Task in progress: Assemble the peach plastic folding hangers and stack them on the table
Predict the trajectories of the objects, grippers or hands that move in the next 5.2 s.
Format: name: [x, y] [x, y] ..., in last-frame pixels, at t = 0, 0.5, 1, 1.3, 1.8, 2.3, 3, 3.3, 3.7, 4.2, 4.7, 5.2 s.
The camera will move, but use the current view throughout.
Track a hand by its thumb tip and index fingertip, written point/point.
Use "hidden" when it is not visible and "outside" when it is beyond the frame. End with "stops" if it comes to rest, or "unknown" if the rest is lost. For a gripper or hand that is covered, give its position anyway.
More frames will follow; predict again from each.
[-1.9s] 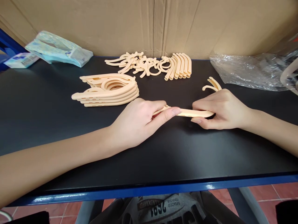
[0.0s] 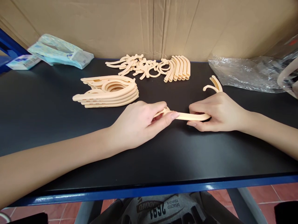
left hand: [176, 115]/[161, 124] [176, 115]/[163, 123] [177, 116]/[166, 121] [176, 114]/[167, 119] [178, 114]/[166, 120] [177, 115]/[165, 122] [175, 115]/[157, 121] [175, 113]/[160, 121] [175, 113]/[166, 116] [177, 117]/[169, 120] [175, 114]/[166, 114] [175, 115]/[166, 118]

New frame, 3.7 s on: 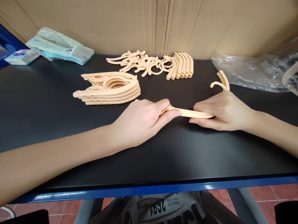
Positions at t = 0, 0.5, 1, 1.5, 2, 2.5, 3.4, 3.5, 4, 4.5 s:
peach folding hanger arm: [163, 110] hidden hidden hidden [166, 114] [166, 117] [165, 117] [165, 117] [162, 112] [163, 112]
left hand: [178, 111]/[169, 115] [180, 115]/[171, 118] [178, 112]/[168, 113] [178, 113]/[168, 117] [180, 116]/[172, 119] [179, 119]/[163, 126] [179, 119]/[163, 125] [179, 119]/[163, 125] [178, 113]/[161, 120] [181, 117]/[159, 122]

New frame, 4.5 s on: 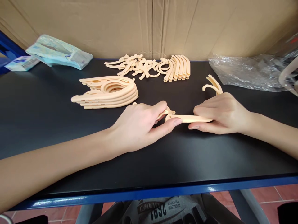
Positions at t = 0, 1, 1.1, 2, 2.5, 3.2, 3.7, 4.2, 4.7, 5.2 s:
left hand: [178, 120]/[156, 125] [182, 128]/[165, 127] [181, 126]/[163, 127] [182, 125]/[159, 128] [180, 125]/[167, 125] [180, 125]/[165, 126] [177, 121]/[163, 122] [176, 113]/[161, 123] [180, 116]/[163, 123] [178, 115]/[162, 126]
right hand: [189, 126]/[210, 123] [189, 130]/[205, 125] [189, 129]/[204, 124] [188, 127]/[207, 123] [188, 128]/[204, 124] [188, 128]/[204, 124] [188, 126]/[202, 123] [186, 126]/[201, 123] [185, 125]/[204, 119] [185, 125]/[204, 118]

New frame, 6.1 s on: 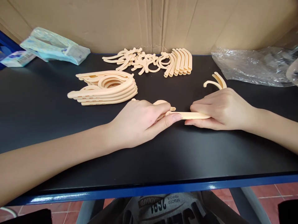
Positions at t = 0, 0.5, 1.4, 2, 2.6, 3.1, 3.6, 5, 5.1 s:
right hand: [186, 122]/[205, 119] [187, 122]/[205, 119] [187, 124]/[204, 118] [186, 123]/[202, 118] [186, 122]/[205, 118] [188, 115]/[203, 118] stops

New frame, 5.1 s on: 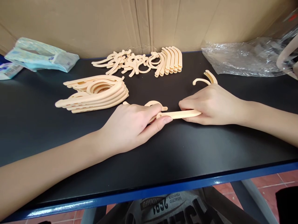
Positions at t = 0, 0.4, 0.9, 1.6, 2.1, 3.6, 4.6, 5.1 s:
peach hanger body with hook: [193, 113] [193, 113] [193, 114] [193, 114] [193, 113] [192, 111] [193, 123] [192, 113]
peach folding hanger arm: [152, 119] [152, 119] [153, 120] [152, 119] [152, 119] [151, 118] [147, 136] [147, 122]
left hand: [170, 117]/[156, 122] [169, 118]/[157, 121] [169, 117]/[152, 125] [168, 118]/[153, 124] [168, 118]/[154, 122] [170, 116]/[154, 119] [174, 133]/[146, 138] [171, 118]/[147, 125]
right hand: [182, 113]/[198, 114] [182, 113]/[198, 114] [181, 114]/[198, 114] [181, 113]/[197, 114] [182, 112]/[198, 114] [179, 122]/[196, 116] [180, 135]/[196, 124] [177, 124]/[195, 119]

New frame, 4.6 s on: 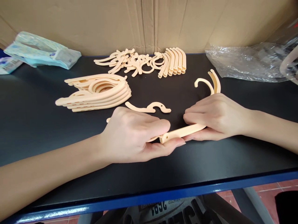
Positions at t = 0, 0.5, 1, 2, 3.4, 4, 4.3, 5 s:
peach hanger body with hook: [198, 126] [197, 117] [197, 115] [198, 104] [195, 107] [191, 107] [186, 103] [186, 102]
peach folding hanger arm: [150, 139] [151, 124] [151, 121] [149, 109] [166, 115] [164, 118] hidden hidden
left hand: [179, 136]/[149, 141] [176, 121]/[150, 127] [172, 118]/[154, 120] [153, 109]/[161, 112] [176, 133]/[178, 122] [168, 129]/[181, 117] [162, 126]/[182, 120] [154, 126]/[181, 123]
right hand: [185, 139]/[200, 128] [181, 127]/[199, 122] [180, 123]/[203, 120] [178, 115]/[192, 108] [179, 125]/[181, 103] [177, 123]/[180, 103] [176, 117]/[182, 98] [179, 114]/[180, 96]

